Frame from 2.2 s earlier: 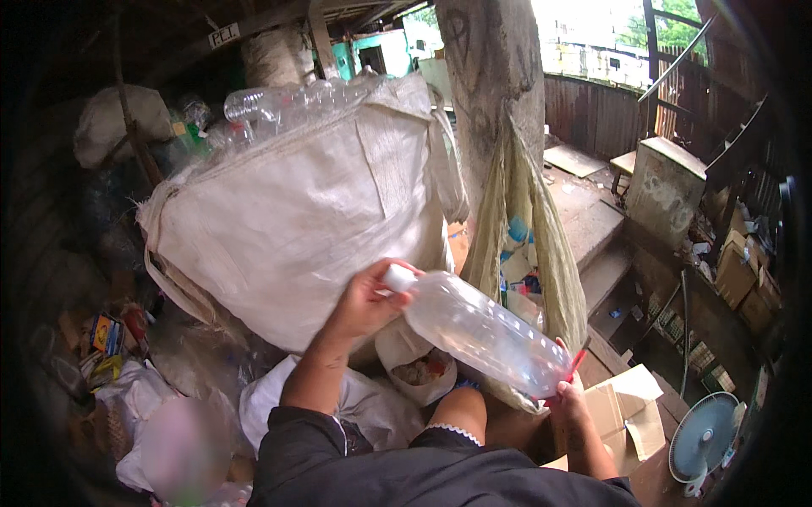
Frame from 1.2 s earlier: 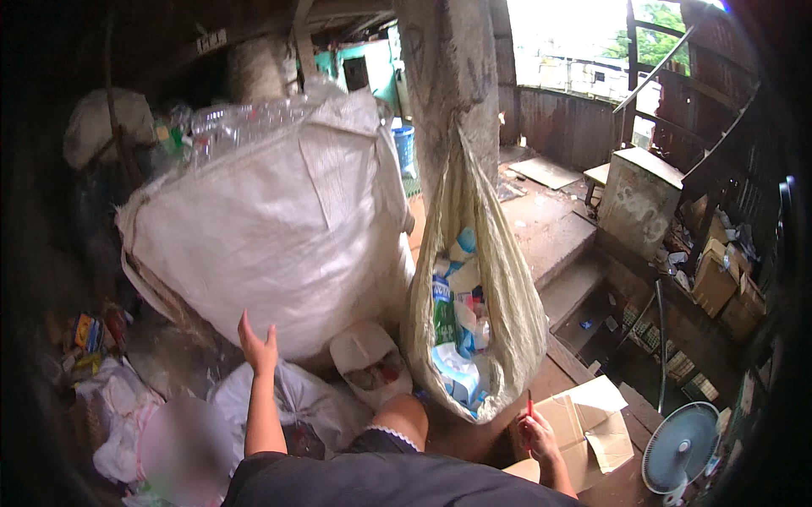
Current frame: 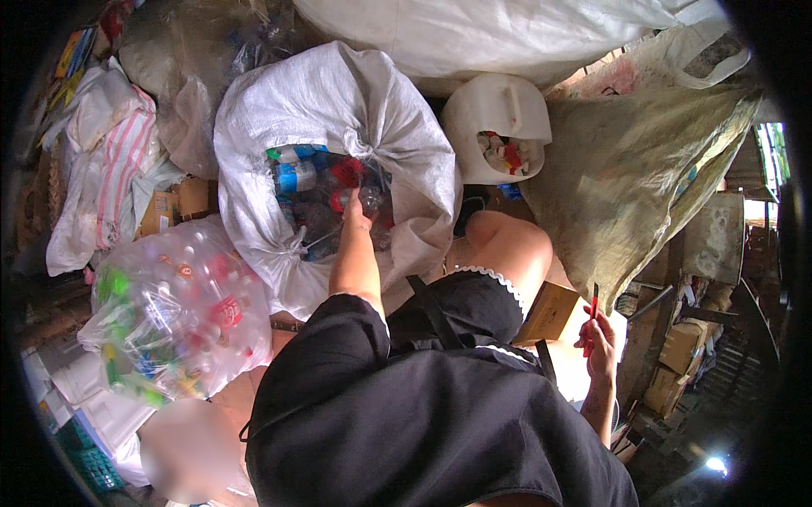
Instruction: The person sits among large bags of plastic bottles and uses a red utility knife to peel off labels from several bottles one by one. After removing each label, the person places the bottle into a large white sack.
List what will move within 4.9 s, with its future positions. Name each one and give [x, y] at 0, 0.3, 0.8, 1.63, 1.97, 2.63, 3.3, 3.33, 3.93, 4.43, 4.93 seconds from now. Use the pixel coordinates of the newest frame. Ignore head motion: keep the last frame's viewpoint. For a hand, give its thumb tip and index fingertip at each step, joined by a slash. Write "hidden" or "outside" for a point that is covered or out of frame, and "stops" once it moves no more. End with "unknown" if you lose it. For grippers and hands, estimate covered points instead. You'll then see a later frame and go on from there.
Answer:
red utility knife: [594, 307] [592, 288] [661, 267] [683, 337] [674, 330] [684, 327] [685, 325] [685, 325] [679, 320] [686, 312] [680, 321]
small clear cola bottle: [358, 193] [380, 181] [623, 207] [671, 286] [676, 270] [679, 272] [671, 279] stops
red bottle label: [346, 172] [373, 169] [627, 201] [674, 283] [679, 266] [683, 269] [673, 274] stops
black bottle cap: hidden [350, 124] [670, 128] [724, 242] [729, 222] [733, 223] [720, 229] [720, 228] [717, 230] [722, 249] [716, 262]
left hand: [353, 186]/[361, 191] [396, 213]/[395, 195] [610, 250]/[604, 212] [649, 325]/[647, 295] [657, 302]/[653, 276] [659, 301]/[661, 278] [642, 318]/[657, 282] [641, 318]/[656, 283] [642, 315]/[657, 275] [654, 311]/[660, 271] [647, 314]/[656, 266]
right hand: [593, 318]/[585, 307] [588, 307]/[581, 291] [633, 303]/[672, 272] [656, 352]/[690, 342] [648, 350]/[677, 337] [661, 347]/[687, 335] [669, 334]/[693, 322] [669, 334]/[693, 322] [667, 326]/[689, 313] [666, 330]/[693, 317] [659, 343]/[686, 325]

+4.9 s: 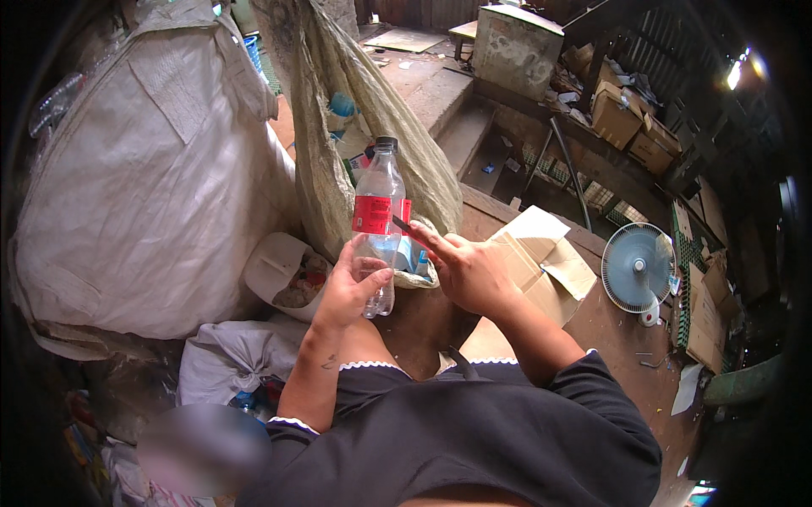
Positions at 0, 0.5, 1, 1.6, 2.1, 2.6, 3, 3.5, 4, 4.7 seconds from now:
red utility knife: [409, 229] [412, 238] [414, 247] [416, 251] [443, 230] [480, 224] [454, 236] [517, 225] [397, 219] [410, 238]
small clear cola bottle: [378, 228] [381, 234] [399, 244] [397, 281] [430, 311] [400, 258] [401, 255] [313, 263] [334, 269] [385, 255]
red bottle label: [376, 214] [379, 222] [397, 238] [425, 274] [447, 257] [433, 253] [418, 245] [482, 234] [399, 228] [424, 218]
black bottle cap: [386, 144] [392, 152] [425, 172] [466, 252] [494, 314] [397, 184] [396, 173] [277, 202] [321, 198] [388, 183]
left hand: [386, 272]/[365, 236] [388, 280]/[369, 243] [401, 294]/[377, 248] [387, 310]/[387, 264] [391, 323]/[401, 290] [399, 306]/[411, 275] [394, 304]/[416, 273] [323, 295]/[334, 268] [325, 302]/[352, 274] [363, 280]/[392, 253]
right hand: [433, 258]/[414, 222] [440, 265]/[418, 232] [435, 274]/[412, 236] [426, 277]/[422, 252] [451, 250]/[452, 244] [455, 248]/[445, 233] [428, 248]/[430, 247] [494, 233]/[495, 242] [390, 244]/[409, 218] [424, 251]/[417, 239]

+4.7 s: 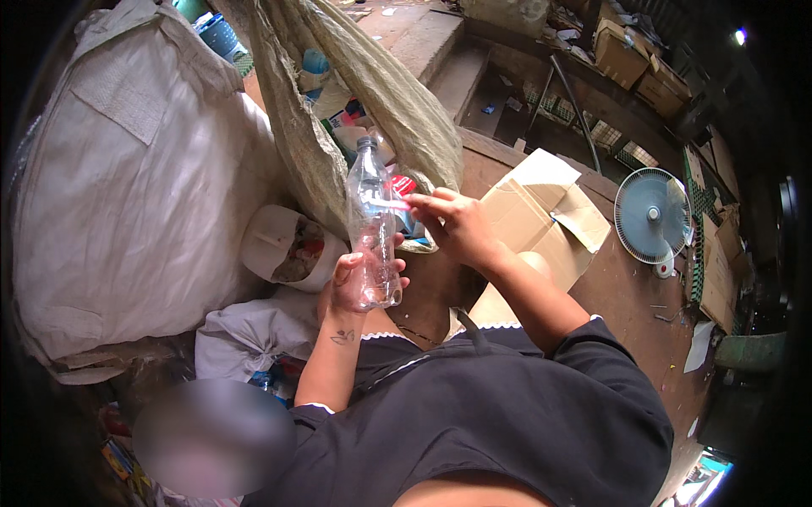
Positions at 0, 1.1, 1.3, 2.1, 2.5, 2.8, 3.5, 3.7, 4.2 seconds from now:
red utility knife: [398, 204] [402, 221] [401, 220] [408, 225] [410, 224] [415, 216] [418, 224] [426, 221] [431, 220]
small clear cola bottle: [373, 226] [379, 230] [378, 230] [382, 235] [385, 235] [385, 236] [392, 240] [396, 245] [398, 244]
black bottle cap: [367, 143] [370, 140] [370, 142] [381, 144] [385, 144] [389, 145] [395, 153] [402, 161] [403, 161]
left hand: [350, 257]/[382, 221] [356, 271]/[388, 224] [357, 272]/[389, 227] [356, 273]/[393, 231] [358, 274]/[398, 230] [359, 273]/[399, 231] [376, 277]/[401, 235] [383, 279]/[400, 238] [385, 280]/[400, 236]
right hand: [416, 217]/[406, 204] [428, 228]/[415, 216] [425, 226]/[413, 213] [430, 231]/[421, 220] [434, 222]/[425, 210] [437, 221]/[427, 211] [440, 229]/[431, 219] stops

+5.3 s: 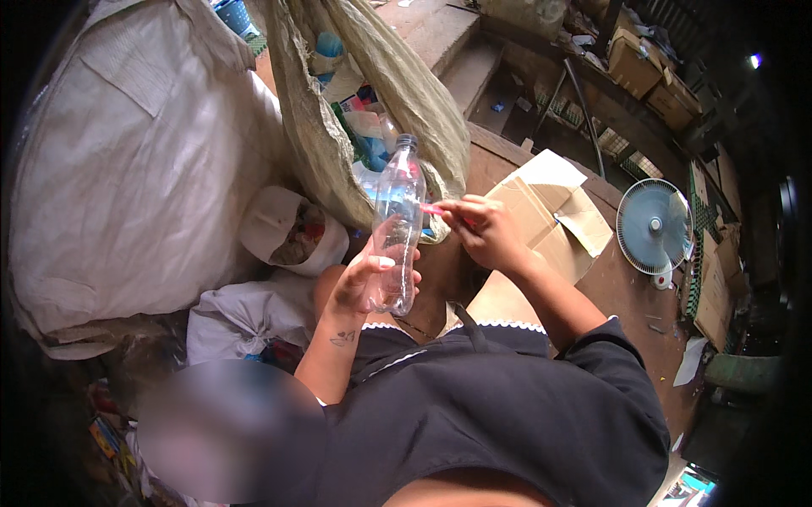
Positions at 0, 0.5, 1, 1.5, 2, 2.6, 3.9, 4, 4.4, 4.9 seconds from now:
red utility knife: [433, 209] [434, 210] [434, 205] [427, 206] [430, 202] [426, 138] [375, 188] [367, 186] [356, 191] [316, 196]
small clear cola bottle: [397, 227] [398, 224] [398, 224] [398, 223] [395, 225] [387, 208] [336, 269] [332, 269] [326, 278] [300, 323]
black bottle cap: [407, 141] [407, 142] [411, 138] [414, 136] [408, 140] hidden [375, 204] [371, 206] [355, 213] [310, 222]
left hand: [385, 262]/[399, 218] [386, 258]/[402, 219] [375, 258]/[406, 220] [369, 256]/[403, 219] [377, 262]/[397, 219] [378, 247]/[365, 198] [331, 313]/[328, 262] [332, 313]/[325, 262] [323, 319]/[319, 269] [302, 371]/[311, 327]
right hand: [447, 217]/[438, 206] [442, 224]/[435, 212] [445, 215]/[438, 204] [445, 215]/[435, 204] [444, 214]/[437, 201] [414, 142]/[430, 159] [367, 221]/[383, 210] [363, 220]/[375, 212] [355, 231]/[346, 212] [317, 245]/[306, 224]

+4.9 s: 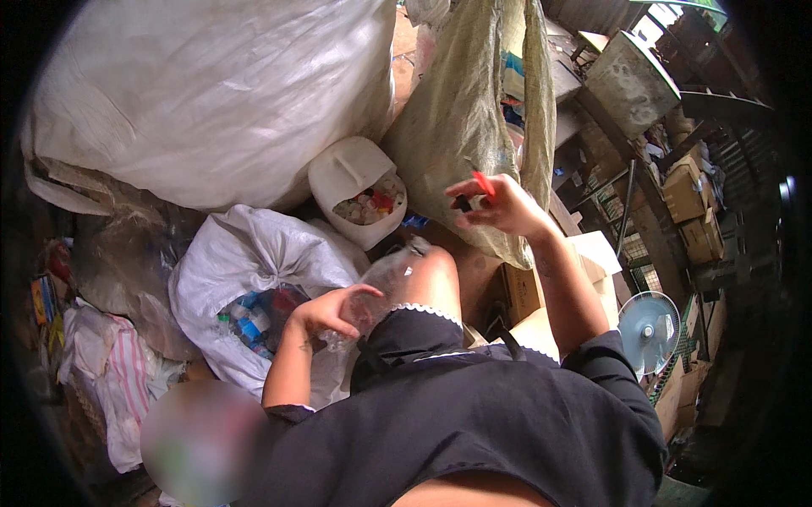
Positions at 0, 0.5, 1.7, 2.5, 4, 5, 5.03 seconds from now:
red utility knife: [483, 184] [407, 168] [486, 35] outside outside outside outside
small clear cola bottle: [374, 289] [253, 277] hidden hidden hidden hidden hidden
large white bulk bag: [216, 95] [216, 95] [216, 95] [216, 95] outside outside outside
left hand: [356, 340]/[380, 298] [262, 323]/[252, 277] unknown
right hand: [461, 227]/[453, 202] [408, 180]/[415, 177] [475, 47]/[484, 49] outside outside outside outside

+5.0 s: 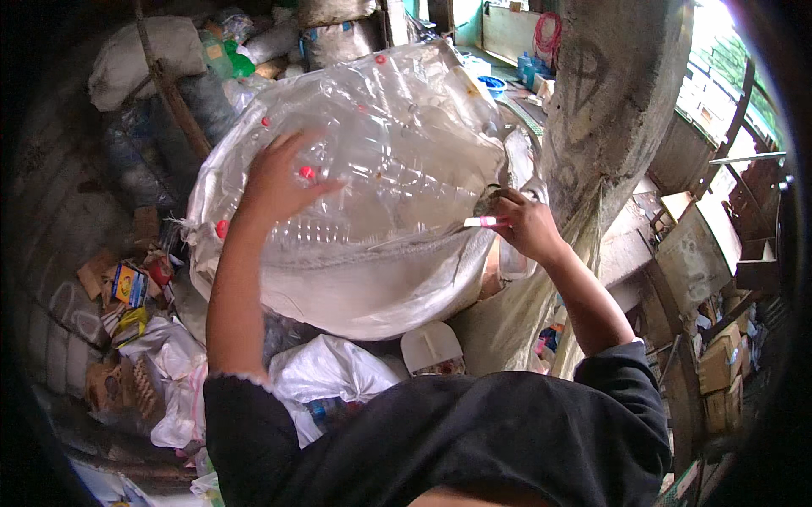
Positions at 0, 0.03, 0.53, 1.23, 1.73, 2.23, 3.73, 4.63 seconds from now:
red utility knife: [486, 222] [485, 219] [497, 235] [489, 93] [522, 23] [487, 85] [437, 408] [390, 429]
cloudy clear plastic bottle: [483, 119] [483, 119] [484, 106] [485, 92] [501, 65] [470, 134] hidden hidden
small white woven sack: [330, 387] [330, 387] [330, 387] [330, 387] [330, 387] [330, 387] [347, 401] [350, 415]
left hand: [337, 185]/[319, 133] [347, 174]/[332, 123] [426, 219]/[408, 183] [352, 324]/[303, 286] [304, 457]/[259, 455] [321, 450]/[277, 442] [349, 444]/[340, 436] [349, 478]/[346, 471]
right hand: [493, 226]/[496, 211] [490, 225]/[493, 209] [500, 232]/[499, 217] [484, 105]/[501, 92] [532, 35]/[536, 34] [481, 102]/[485, 104] [438, 413]/[438, 411] [398, 431]/[385, 414]

